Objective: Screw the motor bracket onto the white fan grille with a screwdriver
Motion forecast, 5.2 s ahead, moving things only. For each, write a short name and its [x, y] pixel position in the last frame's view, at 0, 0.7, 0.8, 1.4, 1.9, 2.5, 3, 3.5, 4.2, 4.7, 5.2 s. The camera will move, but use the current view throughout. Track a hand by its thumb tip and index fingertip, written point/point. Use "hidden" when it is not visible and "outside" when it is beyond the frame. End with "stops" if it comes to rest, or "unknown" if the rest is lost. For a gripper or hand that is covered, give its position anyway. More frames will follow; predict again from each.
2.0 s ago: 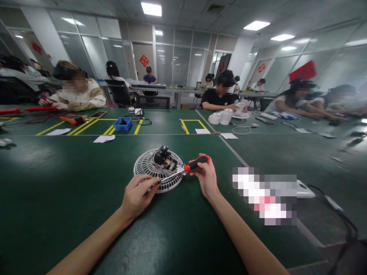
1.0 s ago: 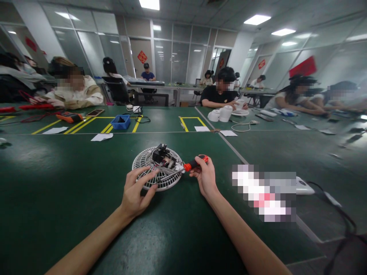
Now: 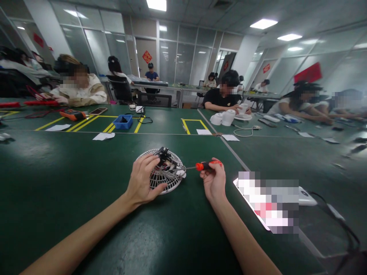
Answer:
left hand: [165, 180]/[160, 159] [167, 161]/[164, 147] [167, 162]/[163, 148] [163, 154]/[164, 143] [166, 156]/[167, 149] [164, 158]/[166, 150] [164, 161]/[162, 149] stops
right hand: [210, 163]/[214, 159] [212, 162]/[220, 163] [212, 162]/[219, 163] [213, 164]/[220, 164] [212, 164]/[218, 165] [209, 164]/[216, 166] [209, 162]/[219, 163] [209, 158]/[216, 163] [216, 160]/[216, 165] [212, 158]/[217, 162] [208, 159]/[218, 159]

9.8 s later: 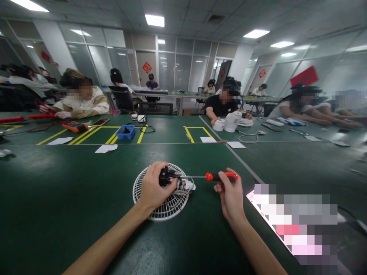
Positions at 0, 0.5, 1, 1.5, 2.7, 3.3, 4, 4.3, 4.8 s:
right hand: [219, 171]/[227, 169] [222, 175]/[228, 171] [222, 171]/[227, 169] [223, 170]/[227, 168] [222, 175]/[225, 172] [223, 169]/[225, 180] [223, 168]/[224, 182] [221, 169]/[222, 181] [218, 172]/[219, 177]

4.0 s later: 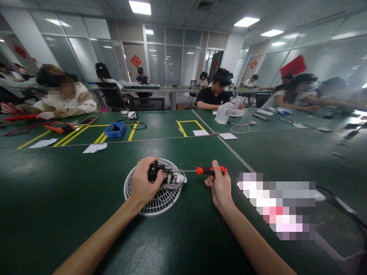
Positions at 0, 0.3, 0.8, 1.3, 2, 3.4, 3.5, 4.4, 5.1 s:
right hand: [213, 159]/[215, 173] [211, 160]/[213, 172] [208, 163]/[210, 168] [207, 162]/[212, 170] [205, 163]/[210, 168] [208, 170]/[212, 160] [210, 164]/[211, 162] [205, 167]/[211, 168] [208, 169]/[211, 162]

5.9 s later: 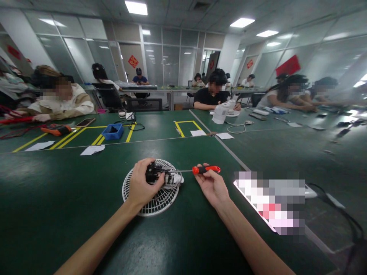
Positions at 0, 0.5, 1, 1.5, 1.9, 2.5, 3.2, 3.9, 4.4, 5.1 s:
right hand: [203, 173]/[208, 165] [202, 163]/[205, 166] [204, 162]/[205, 166] [203, 171]/[206, 163] [200, 164]/[199, 170] [205, 171]/[207, 165] [201, 167]/[205, 169] [204, 162]/[206, 167] [201, 164]/[206, 170] [201, 164]/[204, 169]

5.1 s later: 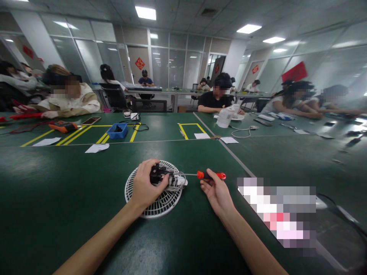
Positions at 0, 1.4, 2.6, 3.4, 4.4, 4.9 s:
right hand: [205, 168]/[208, 173] [206, 170]/[211, 169] [208, 172]/[213, 174] [206, 170]/[209, 169] [205, 176]/[212, 168] [207, 176]/[212, 167]

